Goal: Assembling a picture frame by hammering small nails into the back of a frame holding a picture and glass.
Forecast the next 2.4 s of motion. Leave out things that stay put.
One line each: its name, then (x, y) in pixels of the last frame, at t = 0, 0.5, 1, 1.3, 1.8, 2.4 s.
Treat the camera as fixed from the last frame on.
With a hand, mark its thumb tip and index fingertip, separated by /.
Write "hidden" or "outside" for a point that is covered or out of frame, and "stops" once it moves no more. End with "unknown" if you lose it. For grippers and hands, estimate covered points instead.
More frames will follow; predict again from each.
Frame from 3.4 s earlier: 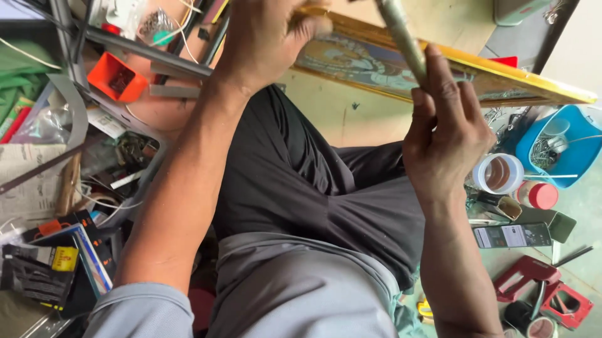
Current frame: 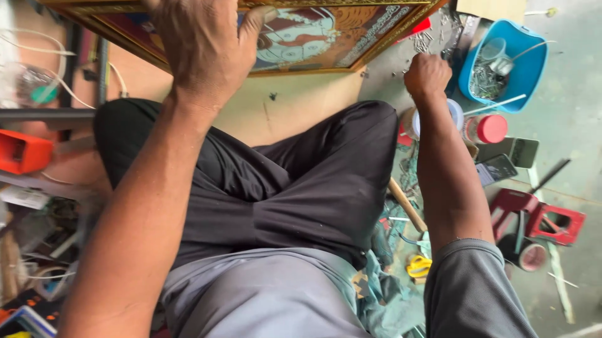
gold picture frame with picture: hidden hidden (265, 34) (233, 44) (187, 35) (189, 32)
right hand: (417, 71)/(418, 71) (414, 66)/(414, 70) (416, 62)/(423, 57) (510, 35)/(518, 22) outside outside

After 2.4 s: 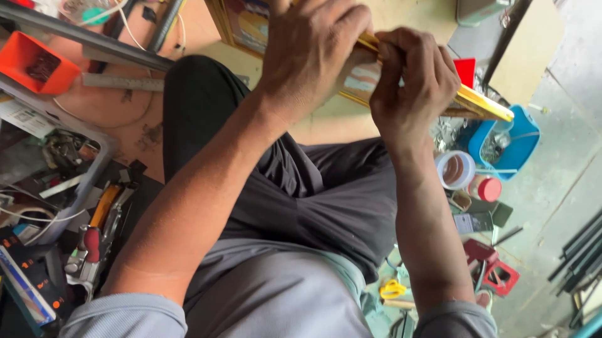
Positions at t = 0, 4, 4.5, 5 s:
wooden-handled hammer: hidden (428, 106) (434, 100) (523, 150)
right hand: (385, 35)/(385, 39) (459, 151)/(479, 123) (459, 147)/(476, 119) (479, 182)/(497, 171)

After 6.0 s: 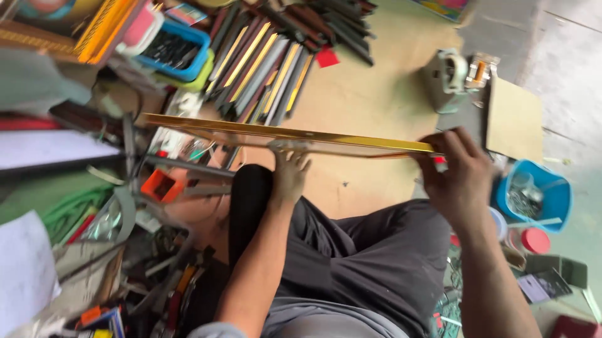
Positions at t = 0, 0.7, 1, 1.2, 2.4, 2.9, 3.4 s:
gold picture frame with picture: (292, 141) (305, 143) (324, 144) (324, 144) (398, 130) (364, 129) (331, 128)
left hand: (272, 150)/(290, 141) (258, 142)/(262, 135) (286, 127)/(260, 108) (290, 134)/(254, 104) (389, 127)/(399, 112) unknown
right hand: (411, 153)/(423, 144) (414, 159)/(418, 149) (379, 173)/(382, 164) (372, 179)/(377, 170) (448, 191)/(455, 189) (474, 189)/(474, 189) (513, 129)/(514, 127)

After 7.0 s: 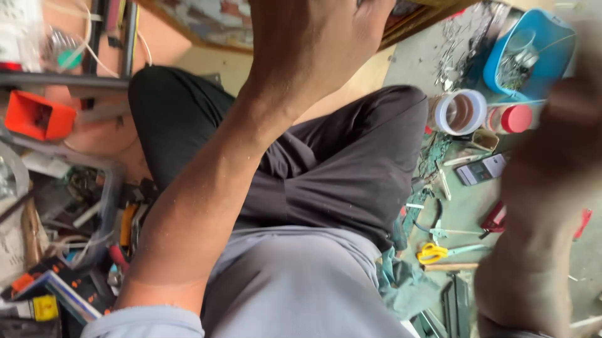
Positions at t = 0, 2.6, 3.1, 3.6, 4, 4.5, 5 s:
gold picture frame with picture: hidden hidden hidden hidden (342, 14) (349, 9) (330, 17)
wooden-handled hammer: hidden (513, 23) (541, 97) (418, 213) stops
right hand: (530, 78)/(534, 47) (536, 93)/(545, 40) (492, 134)/(497, 137) (449, 194)/(453, 194) (447, 66)/(450, 64) (444, 81)/(448, 81) (582, 23)/(588, 7)

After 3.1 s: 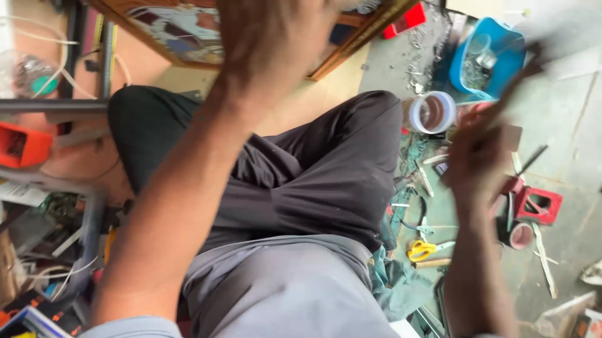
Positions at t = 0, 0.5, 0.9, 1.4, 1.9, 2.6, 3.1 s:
gold picture frame with picture: hidden hidden (324, 13) (330, 8) (313, 15) (263, 18) (285, 23)
wooden-handled hammer: (513, 89) (406, 207) stops
right hand: (471, 127)/(475, 130) (435, 189)/(439, 188) (427, 66)/(430, 64) (425, 81)/(429, 81) (545, 21)/(550, 6) outside outside

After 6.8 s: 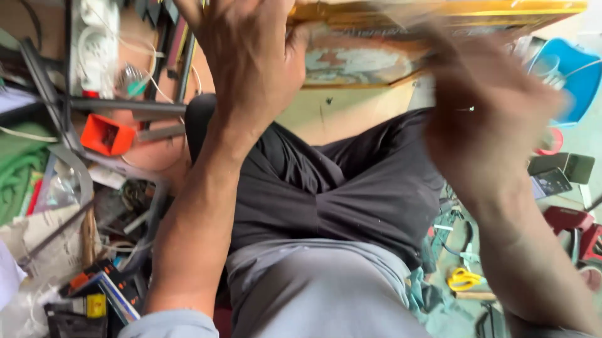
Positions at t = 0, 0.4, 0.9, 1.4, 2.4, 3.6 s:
gold picture frame with picture: hidden (378, 49) (372, 61) (370, 58) (376, 52) (353, 23)
wooden-handled hammer: (419, 28) (422, 20) (388, 30) (396, 17) (470, 184) hidden
right hand: (454, 93)/(429, 50) (454, 83)/(450, 27) (431, 75)/(430, 23) (434, 72)/(432, 24) (461, 192)/(470, 191) (473, 105)/(477, 101)

